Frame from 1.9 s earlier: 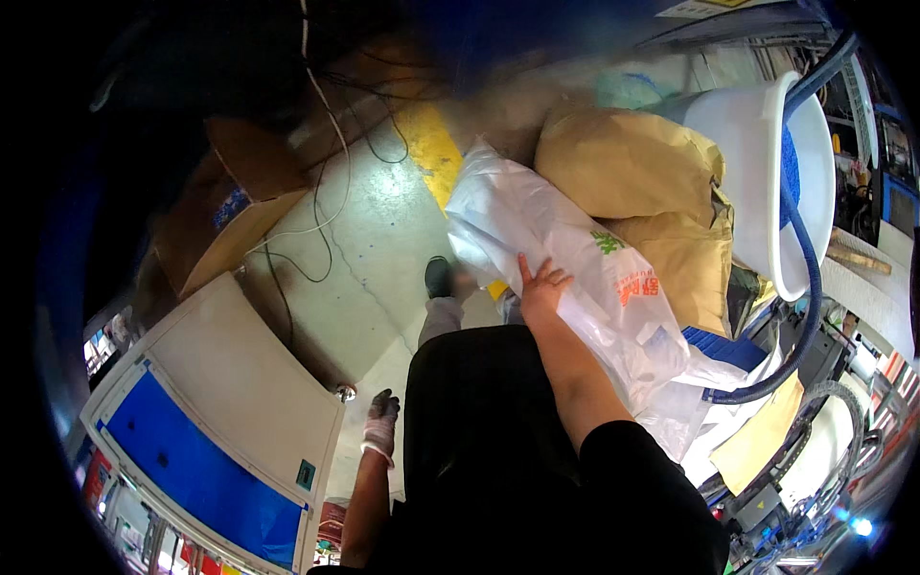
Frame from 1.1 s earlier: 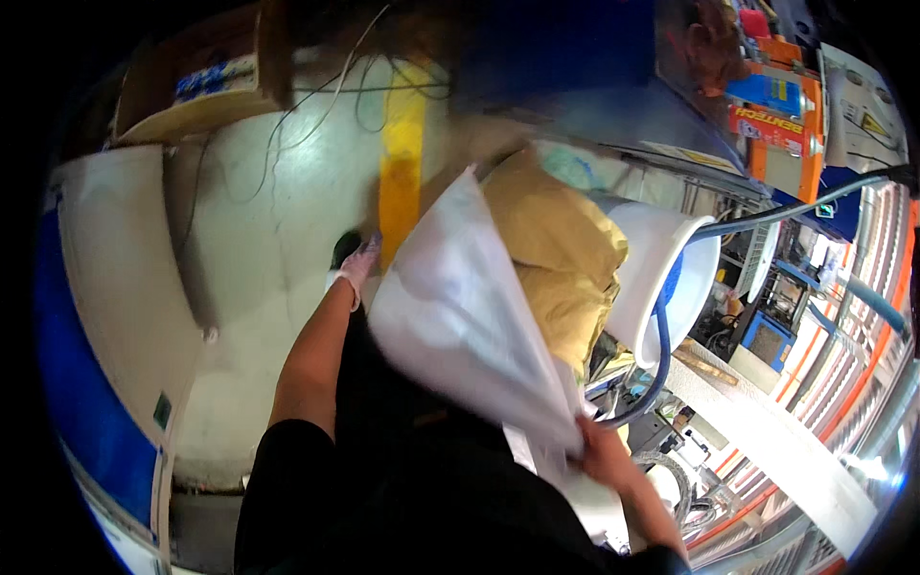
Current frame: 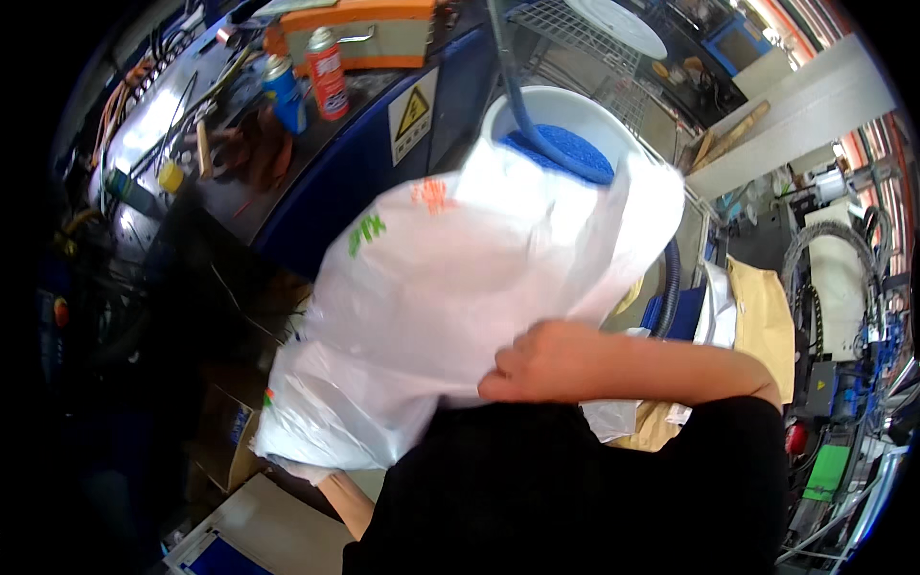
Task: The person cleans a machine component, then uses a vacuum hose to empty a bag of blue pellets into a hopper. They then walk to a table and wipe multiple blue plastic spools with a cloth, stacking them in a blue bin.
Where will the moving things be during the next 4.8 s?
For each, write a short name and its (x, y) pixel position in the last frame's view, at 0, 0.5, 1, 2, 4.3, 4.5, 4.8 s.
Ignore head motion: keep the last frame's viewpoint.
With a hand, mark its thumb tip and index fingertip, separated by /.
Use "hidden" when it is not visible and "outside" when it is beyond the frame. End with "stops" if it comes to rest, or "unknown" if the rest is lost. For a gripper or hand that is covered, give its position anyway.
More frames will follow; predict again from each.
white woven sack with green print: (453, 295) (497, 132) (562, 98) (532, 135) (617, 127) (635, 203) (713, 399)
left hand: (266, 452)/(271, 422) outside (620, 19)/(599, 14) (361, 234)/(343, 220) unknown
right hand: (522, 380)/(508, 379) (633, 181)/(629, 167) (544, 245)/(564, 222) (671, 34)/(643, 45) unknown

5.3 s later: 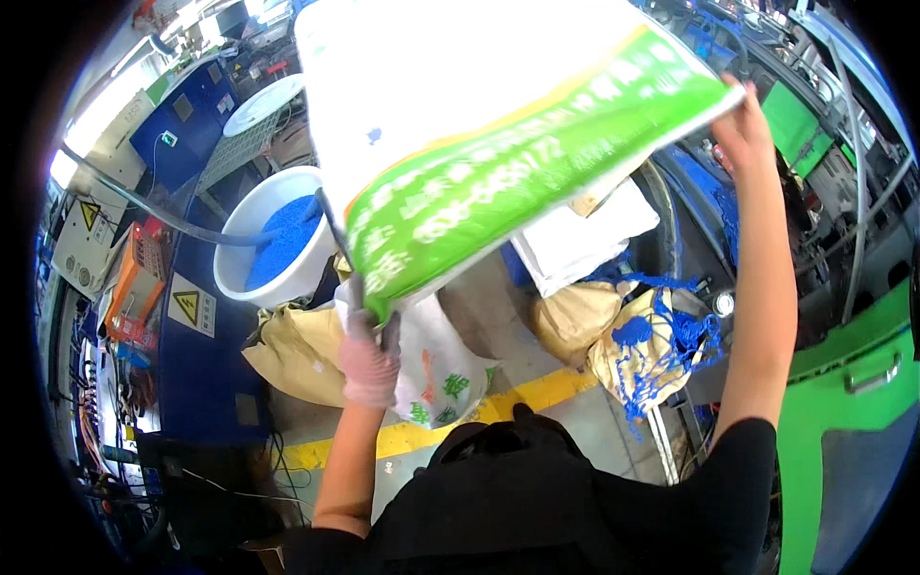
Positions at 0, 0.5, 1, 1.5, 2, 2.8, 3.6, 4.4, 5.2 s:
white woven sack with green print: (496, 122) (587, 95) (564, 219) hidden hidden hidden hidden hidden hidden
left hand: (396, 320)/(371, 300) (576, 235)/(566, 196) (455, 525)/(446, 518) outside outside outside unknown
right hand: (742, 82)/(713, 70) (748, 195)/(747, 205) (534, 436)/(527, 433) outside/(506, 560) outside outside unknown

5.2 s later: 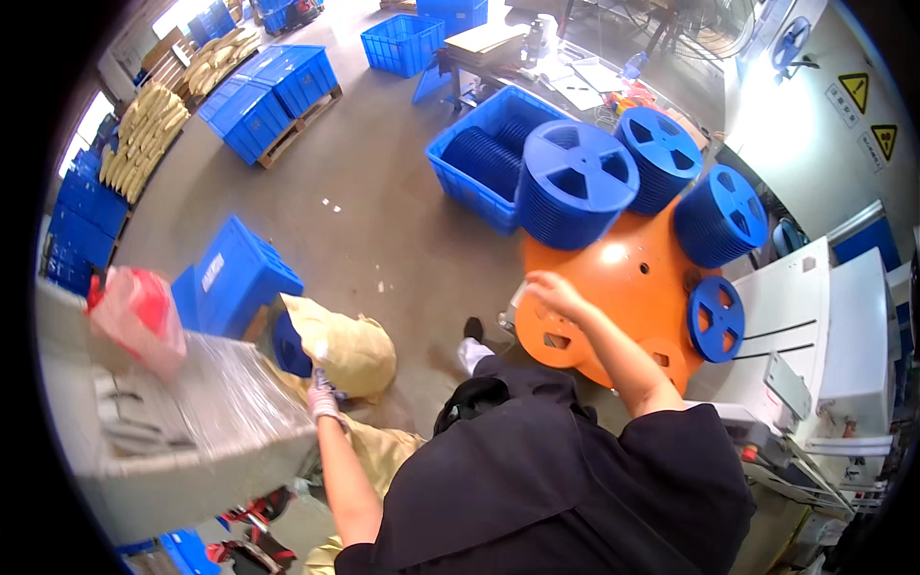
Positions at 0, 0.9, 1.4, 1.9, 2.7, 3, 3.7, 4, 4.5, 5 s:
stack of blue plastic spools: (578, 172) (603, 198) (587, 199) (573, 116) (503, 38) (459, 75) (388, 186) (445, 240) (493, 302) (527, 307)
brown wiping cloth: hidden hidden hidden hidden hidden hidden (694, 250) (694, 250) (691, 279) (648, 282)
left hand: (318, 368)/(330, 384) (331, 184)/(326, 191) (419, 107)/(419, 112) (455, 93)/(455, 97) (435, 92)/(434, 93) (489, 86)/(490, 92) (512, 157)/(512, 170) (655, 216)/(653, 230) (676, 292)/(684, 293) (626, 294)/(626, 292)
right hand: (528, 289)/(526, 281) (554, 242)/(569, 231) (517, 222)/(536, 228) (517, 137)/(529, 143) (478, 43)/(476, 53) (436, 87)/(435, 90) (360, 217)/(361, 211) (398, 269)/(405, 269) (435, 293)/(433, 290) (464, 329)/(466, 319)

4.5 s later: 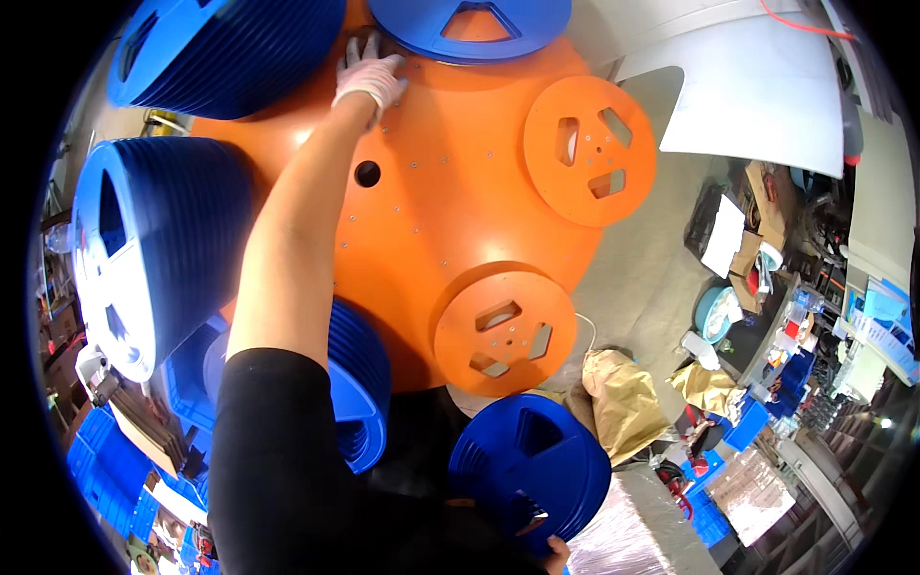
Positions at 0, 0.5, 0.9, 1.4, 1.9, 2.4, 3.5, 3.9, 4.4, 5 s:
stack of blue plastic spools: (529, 471) (563, 482) (593, 527) outside outside outside outside outside outside outside
brown wiping cloth: (371, 50) (408, 181) (489, 504) outside outside (248, 549) (307, 562) (312, 551) (249, 574) outside
left hand: (401, 82)/(400, 60) (435, 217)/(423, 203) (479, 481)/(467, 431) outside outside (238, 529)/(239, 517) (259, 529)/(271, 525) (272, 518)/(286, 514) (239, 563)/(232, 550) outside/(283, 570)
right hand: (551, 538)/(537, 526) (595, 530)/(580, 523) (635, 574)/(612, 570) outside outside outside outside outside outside outside

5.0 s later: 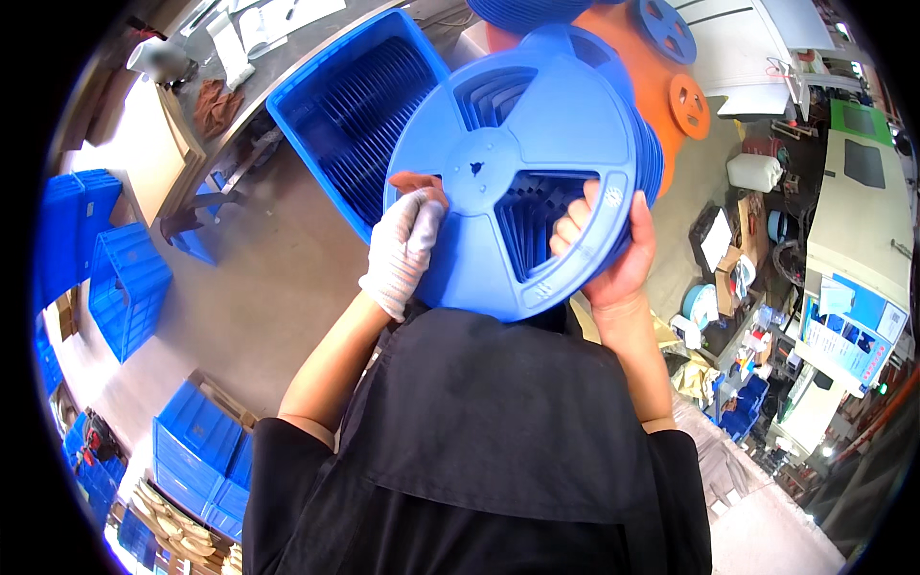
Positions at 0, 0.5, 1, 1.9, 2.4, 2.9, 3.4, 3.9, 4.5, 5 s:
stack of blue plastic spools: (525, 172) (487, 169) (527, 204) (466, 178) (463, 170) (446, 119) (442, 118) (455, 124) (451, 86) (461, 66)
brown wiping cloth: (418, 190) (398, 210) (378, 232) (357, 183) (345, 154) (362, 218) (353, 107) (434, 89) (345, 160) (322, 247)
blue plastic spool: (482, 170) (374, 186) (306, 263) (329, 174) (324, 138) hidden hidden hidden hidden hidden
blue plastic spool: hidden hidden hidden hidden hidden hidden hidden hidden (435, 72) (338, 124)
left hand: (442, 214)/(435, 208) (423, 212)/(426, 191) (302, 304)/(331, 235) (341, 167)/(360, 180) (323, 138)/(344, 147) (354, 197)/(352, 206) (400, 131)/(406, 105) (463, 124)/(464, 106) (364, 201)/(366, 178) (311, 215)/(308, 198)
right hand: (642, 190)/(605, 207) (465, 252)/(448, 223) (596, 216)/(573, 218) (496, 196)/(496, 199) (486, 191)/(486, 198) (498, 140)/(490, 150) (590, 117)/(569, 140) (587, 125)/(568, 149) (609, 49)/(585, 69) (497, 21)/(456, 46)

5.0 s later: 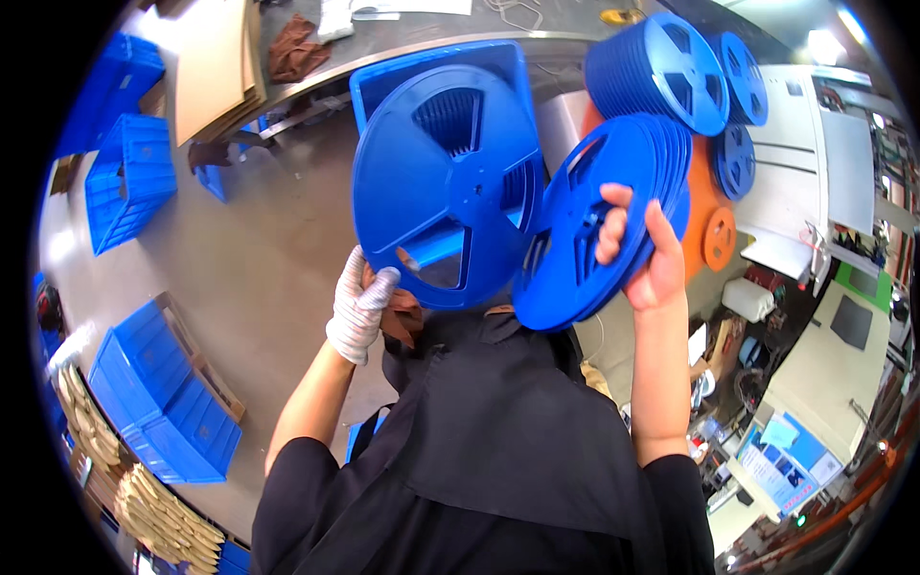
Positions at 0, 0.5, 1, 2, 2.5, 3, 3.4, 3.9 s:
stack of blue plastic spools: (607, 218) (577, 236) (591, 247) (616, 241) (592, 240) (586, 244) (610, 236) (581, 239)
brown wiping cloth: (398, 309) (377, 316) (381, 246) (392, 217) (463, 209) (453, 228) (411, 295) (383, 305)
blue plastic spool: (454, 188) (415, 187) (380, 173) hidden hidden hidden hidden hidden
blue plastic spool: hidden hidden hidden hidden hidden (583, 243) (448, 185) (423, 183)
left hand: (398, 274)/(394, 248) (345, 266)/(352, 255) (373, 202)/(367, 197) (398, 207)/(390, 189) (454, 262)/(477, 260) (457, 282)/(475, 277) (400, 266)/(403, 250) (365, 272)/(369, 253)
right hand: (659, 202)/(609, 192) (635, 257)/(605, 252) (627, 287)/(600, 278) (717, 328)/(683, 321) (712, 310)/(683, 312) (718, 299)/(681, 301) (687, 255)/(632, 243) (649, 242)/(620, 246)

